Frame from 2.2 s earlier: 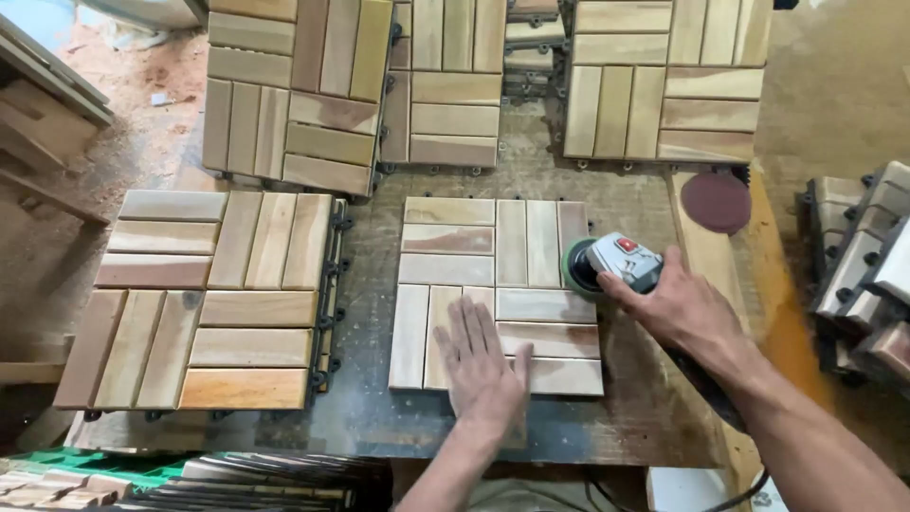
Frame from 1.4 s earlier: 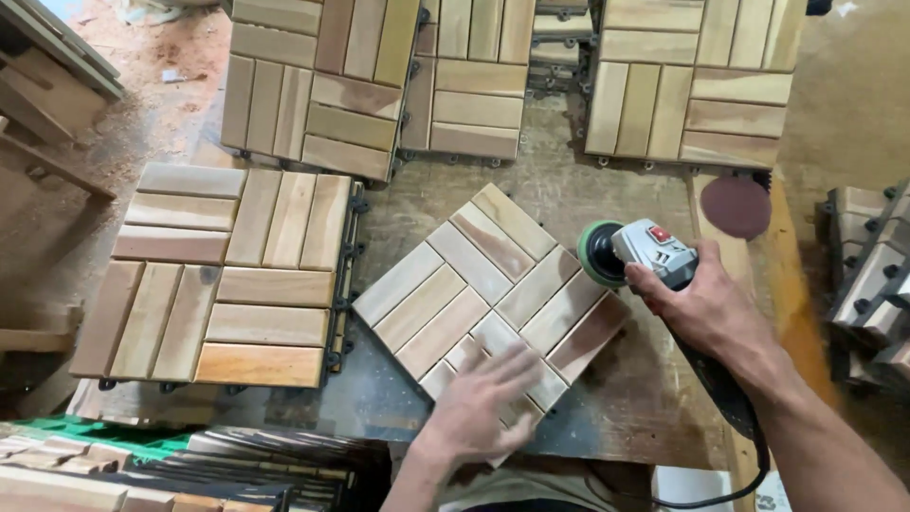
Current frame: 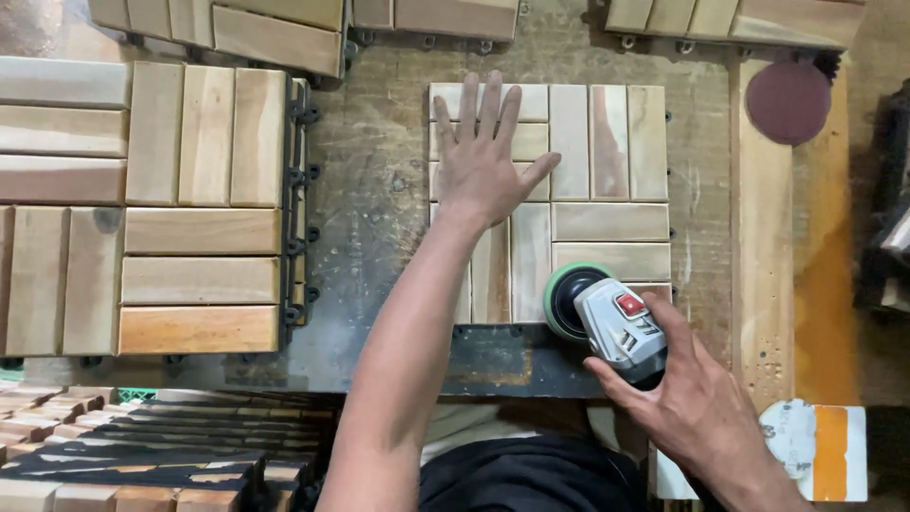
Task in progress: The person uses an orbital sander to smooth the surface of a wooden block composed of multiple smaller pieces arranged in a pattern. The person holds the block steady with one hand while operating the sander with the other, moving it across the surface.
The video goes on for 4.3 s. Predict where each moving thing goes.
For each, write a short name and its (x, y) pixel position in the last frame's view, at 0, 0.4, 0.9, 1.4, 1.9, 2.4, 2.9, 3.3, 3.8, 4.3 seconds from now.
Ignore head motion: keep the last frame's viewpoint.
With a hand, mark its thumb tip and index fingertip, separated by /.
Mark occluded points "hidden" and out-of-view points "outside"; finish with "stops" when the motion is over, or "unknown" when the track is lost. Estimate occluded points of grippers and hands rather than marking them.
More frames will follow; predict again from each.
corded orbital sander with green pad: (633, 346) (741, 331) (663, 335) (623, 332) (660, 334) (732, 342) (720, 279) (634, 320) (700, 262) (701, 242)
left hand: (560, 155)/(515, 84) (558, 153)/(515, 85) (554, 153)/(515, 86) (549, 151)/(512, 88) (552, 148)/(514, 86) (554, 147)/(516, 85) (550, 241)/(532, 171) (542, 277)/(537, 215) (547, 250)/(521, 179) (520, 232)/(498, 176)
right hand: (596, 374)/(644, 297) (699, 329)/(765, 298) (622, 342)/(687, 295) (587, 348)/(644, 294) (616, 340)/(688, 299) (694, 336)/(768, 312) (685, 273)/(750, 243) (600, 337)/(660, 281) (667, 261)/(726, 227) (666, 243)/(731, 208)

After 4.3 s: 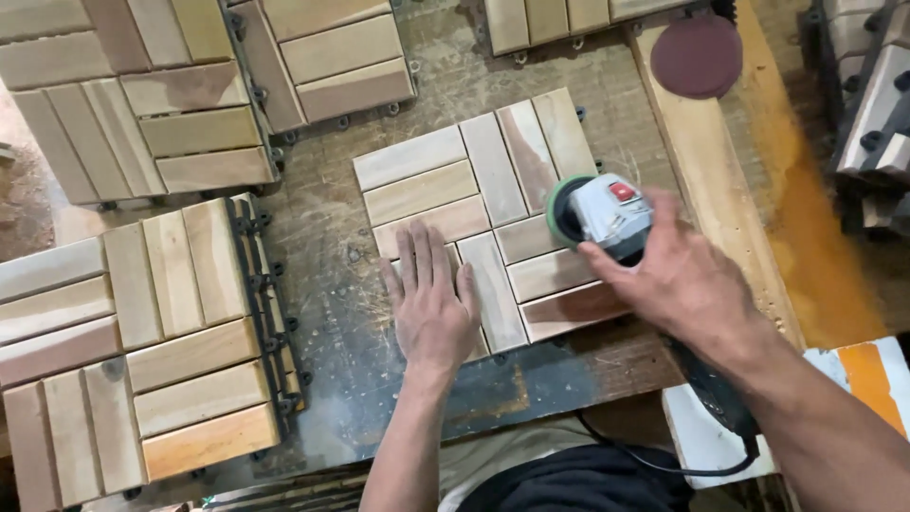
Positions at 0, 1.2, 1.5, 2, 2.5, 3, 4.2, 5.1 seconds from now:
corded orbital sander with green pad: (624, 235) (584, 262) (585, 253) (615, 249) (561, 256) (641, 263) (574, 117) (508, 176)
left hand: (467, 268)/(429, 225) (514, 377)/(450, 288) (516, 374)/(440, 286) (520, 364)/(436, 282) (519, 359)/(439, 281) (503, 302)/(433, 248) (464, 223)/(410, 182) (440, 221)/(403, 177)
right hand: (586, 248)/(647, 192) (551, 283)/(599, 224) (555, 271)/(609, 216) (571, 262)/(638, 210) (529, 273)/(575, 220) (605, 279)/(648, 215) (532, 124)/(588, 69) (473, 198)/(514, 137)

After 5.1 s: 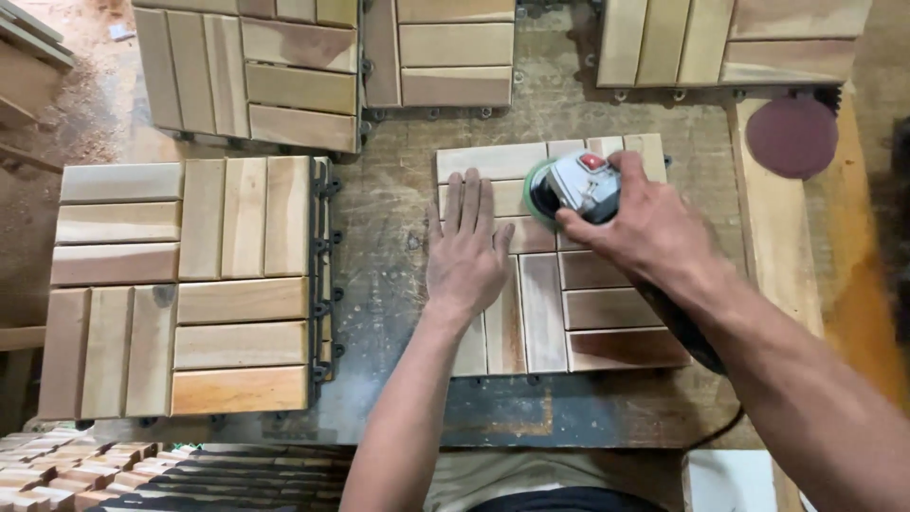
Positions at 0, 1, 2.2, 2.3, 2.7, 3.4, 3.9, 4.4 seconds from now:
corded orbital sander with green pad: (599, 202) (712, 201) (707, 189) (702, 173) (707, 154) (696, 147) (696, 156) (701, 148)
right hand: (561, 215)/(612, 166) (674, 204)/(729, 160) (664, 191)/(733, 145) (658, 171)/(729, 137) (661, 153)/(736, 122) (651, 145)/(730, 116) (651, 157)/(719, 119) (654, 146)/(734, 124)

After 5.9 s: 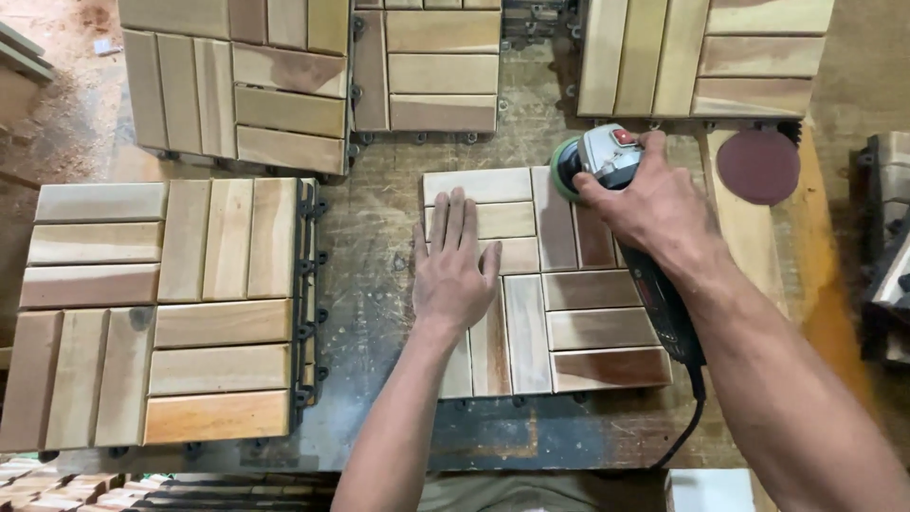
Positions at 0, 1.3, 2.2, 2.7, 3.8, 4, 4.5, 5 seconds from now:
corded orbital sander with green pad: (620, 176) (626, 227) (666, 265) (685, 291) (658, 344) (694, 387) (658, 396) (620, 408)
right hand: (580, 183)/(640, 150) (588, 233)/(643, 196) (624, 268)/(688, 230) (643, 289)/(708, 252) (625, 361)/(670, 298) (649, 390)/(712, 341) (620, 404)/(674, 353) (585, 421)/(639, 361)

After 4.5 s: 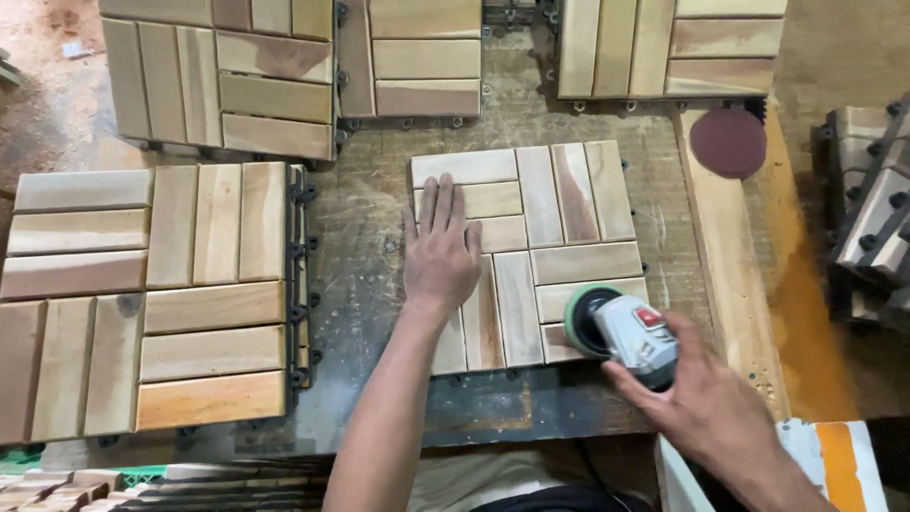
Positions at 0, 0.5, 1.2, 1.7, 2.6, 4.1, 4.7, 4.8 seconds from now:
corded orbital sander with green pad: (647, 358) (611, 372) (643, 370) (610, 378) (669, 312) (713, 385) (846, 370) (815, 366)
left hand: (477, 225)/(459, 185) (481, 222)/(460, 181) (481, 223)/(459, 181) (480, 226)/(461, 184) (482, 222)/(461, 184) (485, 226)/(466, 186) (670, 366)/(660, 313) (662, 386)/(638, 346)
right hand: (611, 368)/(660, 318) (579, 386)/(627, 327) (612, 380)/(669, 325) (578, 391)/(628, 335) (637, 315)/(689, 273) (675, 383)/(734, 339) (813, 346)/(891, 315) (776, 356)/(837, 318)

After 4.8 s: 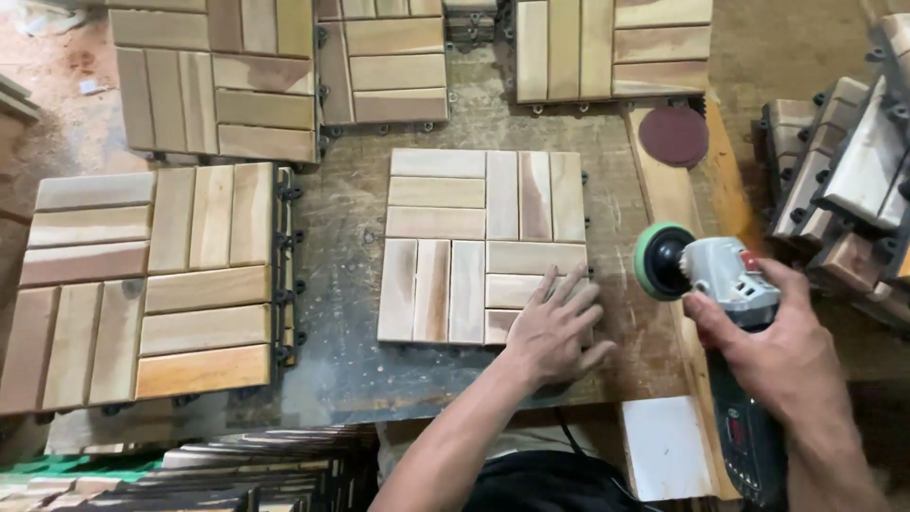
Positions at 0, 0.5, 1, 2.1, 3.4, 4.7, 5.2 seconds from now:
pale wooden slatted deck tile: (485, 240) (455, 286) (486, 280) stops
corded orbital sander with green pad: (734, 310) (643, 338) (617, 365) (562, 395) (555, 356) (616, 289) (544, 314)
left hand: (614, 347)/(594, 315) (440, 339)/(353, 316) (465, 302)/(415, 244) (461, 258)/(422, 212) (510, 398)/(458, 327) (492, 310)/(464, 261) (518, 376)/(459, 287)
right hand: (696, 301)/(754, 270) (608, 357)/(649, 297) (586, 386)/(618, 315) (533, 420)/(569, 341) (527, 379)/(563, 309) (578, 287)/(631, 253) (514, 326)/(551, 275)

